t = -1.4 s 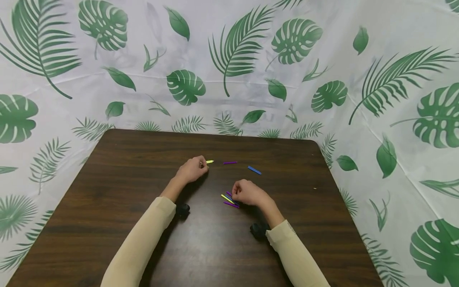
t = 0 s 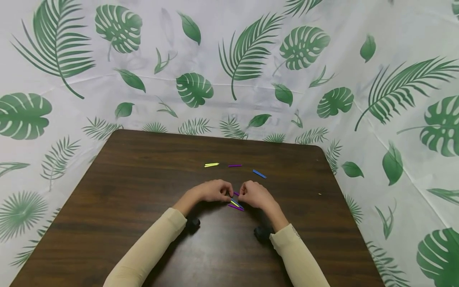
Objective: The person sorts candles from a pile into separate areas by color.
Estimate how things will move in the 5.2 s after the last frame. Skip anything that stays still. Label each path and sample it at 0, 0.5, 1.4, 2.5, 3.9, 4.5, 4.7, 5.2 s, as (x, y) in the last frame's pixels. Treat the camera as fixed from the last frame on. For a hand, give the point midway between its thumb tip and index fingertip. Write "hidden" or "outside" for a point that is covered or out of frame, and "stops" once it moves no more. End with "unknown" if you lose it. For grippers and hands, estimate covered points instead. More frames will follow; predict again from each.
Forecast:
purple candle: (237, 194) (238, 185) (235, 171) (232, 163) stops
right hand: (242, 198) (244, 187) (240, 171) (236, 163) (240, 184) (236, 198) stops

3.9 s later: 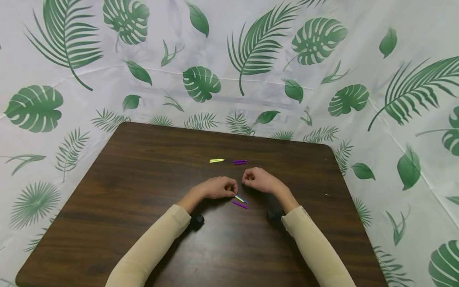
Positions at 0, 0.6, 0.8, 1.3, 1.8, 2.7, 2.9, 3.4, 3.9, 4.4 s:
blue candle: (242, 199) (242, 199) (240, 198) (239, 196) (238, 195) (246, 190) (247, 189) (256, 183) (264, 171) (266, 169)
yellow candle: (239, 199) (239, 198) (237, 197) (236, 196) (236, 196) (239, 196) (239, 194) (238, 190) stops
right hand: (245, 182) (242, 196) (242, 196) (242, 197) (242, 197) (250, 191) (251, 191) (259, 184) (267, 173) (269, 168)

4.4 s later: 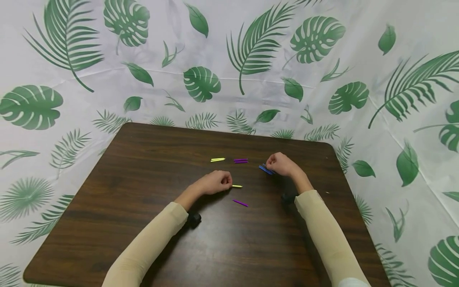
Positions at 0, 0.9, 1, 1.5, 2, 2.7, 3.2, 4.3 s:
yellow candle: (236, 186) (232, 180) (231, 178) (225, 165) (220, 161) stops
purple candle: (241, 203) (241, 203) (241, 203) (241, 203) (240, 202) (240, 202) (240, 202) (241, 191)
left hand: (233, 186) (229, 180) (228, 179) (222, 166) (218, 162) (217, 163) (217, 162) (223, 180)
right hand: (270, 166) (260, 169) (255, 177) (244, 198) (244, 198) (244, 201) (246, 203) (246, 193)

